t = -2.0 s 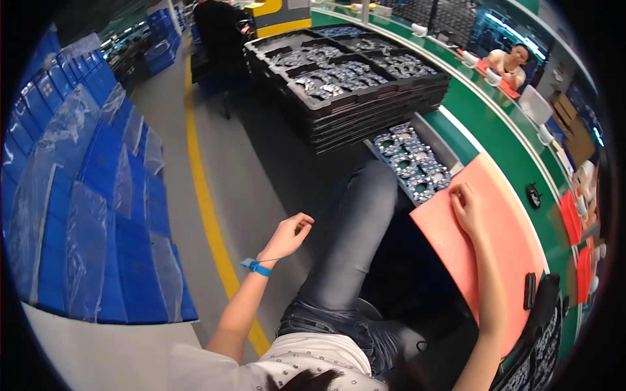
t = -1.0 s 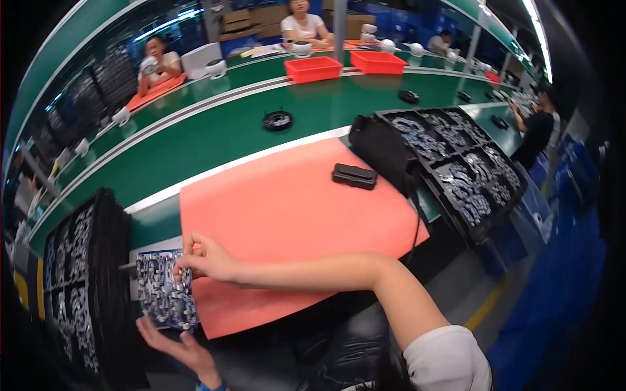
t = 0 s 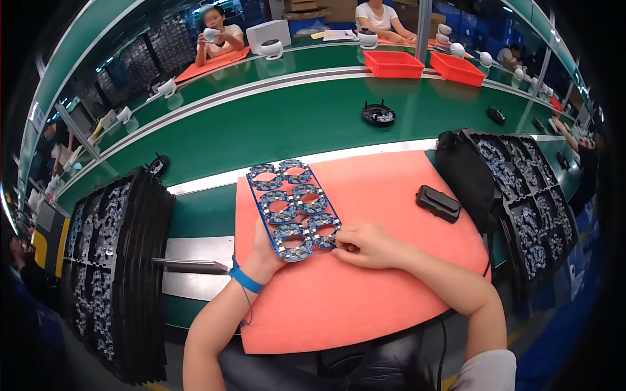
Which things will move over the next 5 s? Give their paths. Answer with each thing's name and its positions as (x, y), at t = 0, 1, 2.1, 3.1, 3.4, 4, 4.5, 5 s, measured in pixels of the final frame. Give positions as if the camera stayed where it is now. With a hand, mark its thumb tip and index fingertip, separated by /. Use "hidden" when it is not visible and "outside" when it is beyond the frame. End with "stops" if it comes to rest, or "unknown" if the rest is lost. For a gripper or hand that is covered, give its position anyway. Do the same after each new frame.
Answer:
blue circuit board panel: (293, 207) (290, 221) stops
left hand: (276, 200)/(306, 191) (313, 346)/(333, 331) (312, 345)/(313, 345) (302, 346)/(308, 340) (307, 347)/(320, 333) (305, 356)/(318, 339) (294, 335)/(303, 319) (298, 331)/(305, 328)
right hand: (338, 253)/(348, 250) (335, 380)/(332, 369) (331, 381)/(336, 371) outside/(337, 383) outside/(336, 389) outside (316, 380)/(327, 364) (320, 369)/(328, 356)

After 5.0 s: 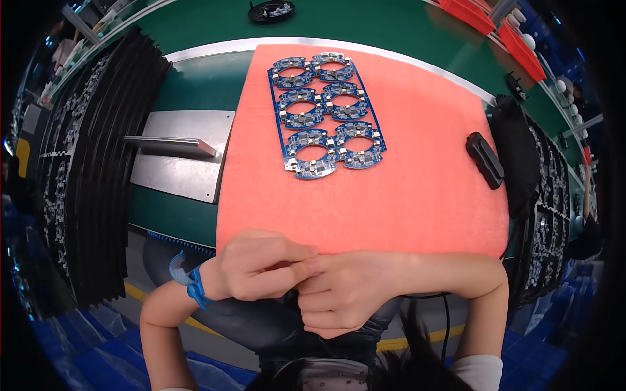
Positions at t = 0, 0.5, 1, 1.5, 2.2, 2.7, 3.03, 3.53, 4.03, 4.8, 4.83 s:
blue circuit board panel: (324, 110) (324, 110) (324, 110) (287, 162) (293, 164) (296, 164) (294, 165) (296, 166) (299, 165) (304, 168) (304, 167)
left hand: (301, 264)/(314, 265) (300, 276)/(326, 253) (263, 135)/(267, 123) (269, 149)/(273, 134) (275, 161)/(277, 128) (275, 159)/(275, 128) (274, 159)/(278, 130) (273, 160)/(275, 129) (277, 159)/(281, 131) (281, 161)/(288, 140) (281, 161)/(289, 141)
right hand: (315, 319)/(329, 304) (304, 324)/(322, 309) (385, 94)/(394, 75) (326, 160)/(321, 153) (318, 164)/(318, 154) (314, 161)/(308, 152) (326, 148)/(321, 139) (335, 139)/(328, 126) (327, 124)/(324, 119) (336, 109)/(331, 103) (335, 109)/(330, 103)

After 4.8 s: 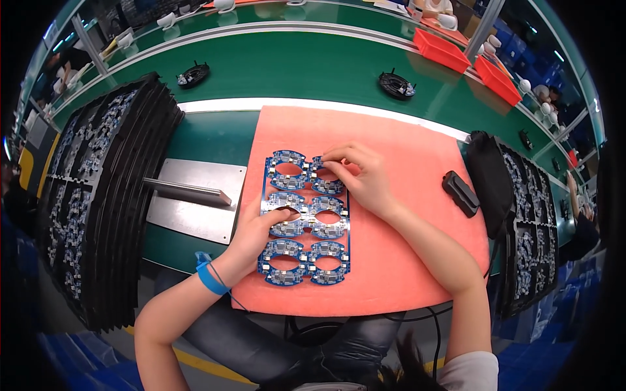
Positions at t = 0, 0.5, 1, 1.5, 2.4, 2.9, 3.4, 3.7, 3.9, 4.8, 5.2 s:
blue circuit board panel: (306, 215) (307, 217) (309, 218) (310, 219) (313, 221) (310, 220) (308, 218) (308, 217) (309, 218) (306, 216) (300, 204)
right hand: (329, 166)/(325, 161) (322, 170)/(319, 163) (312, 169)/(311, 161) (304, 169)/(300, 159) (286, 176)/(285, 166) (298, 180)/(296, 172) (324, 165)/(323, 161) (328, 179)/(325, 172) (320, 180)/(318, 172) (311, 177)/(309, 170) (304, 201)/(301, 193)

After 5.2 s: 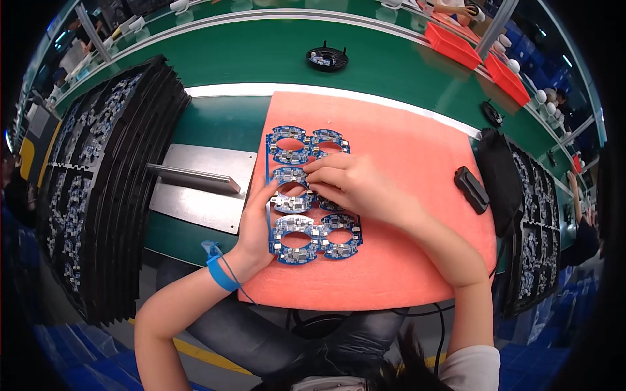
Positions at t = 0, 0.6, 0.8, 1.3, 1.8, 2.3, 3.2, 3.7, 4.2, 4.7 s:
left hand: (271, 179)/(293, 172) (275, 181)/(291, 172) (273, 180)/(295, 172) (269, 176)/(302, 175) (269, 172)/(307, 175) (270, 173)/(304, 177) (272, 172)/(309, 178) (273, 175)/(302, 178) stops
right hand: (317, 190)/(314, 181) (316, 185)/(316, 177) (308, 185)/(309, 174) (298, 188)/(295, 177) (302, 185)/(300, 177) (306, 201)/(302, 192) (325, 191)/(320, 181) (328, 202)/(328, 192) (353, 182)/(348, 172) (364, 190)/(361, 183)

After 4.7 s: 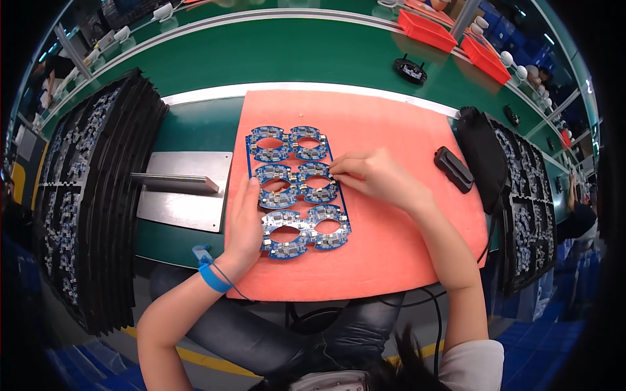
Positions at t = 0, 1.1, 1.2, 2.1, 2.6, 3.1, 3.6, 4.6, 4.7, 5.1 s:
blue circuit board panel: (296, 188) (296, 188) (296, 188) (297, 189) (294, 188) (286, 184) (282, 180) stops
left hand: (255, 176)/(275, 171) (253, 177)/(273, 171) (252, 178)/(272, 170) (253, 177)/(272, 172) (252, 177)/(269, 167) (251, 185)/(256, 159) (265, 207)/(255, 161) stops
right hand: (341, 179)/(337, 172) (333, 146)/(331, 139) (333, 149)/(330, 141) (329, 145)/(328, 137) (324, 146)/(321, 138) (336, 179)/(331, 172) (323, 175)/(324, 166) (342, 206)/(336, 199) (342, 206)/(338, 199) (333, 209)/(330, 198)

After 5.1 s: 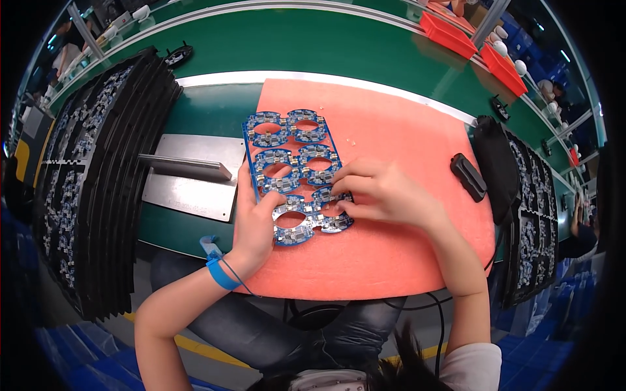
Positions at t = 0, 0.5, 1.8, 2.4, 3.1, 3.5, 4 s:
right hand: (349, 206)/(348, 194) (335, 213)/(331, 202) (319, 216)/(317, 205) (329, 199)/(327, 184) (328, 224)/(326, 211) (320, 229)/(315, 217) (310, 220)/(308, 210)

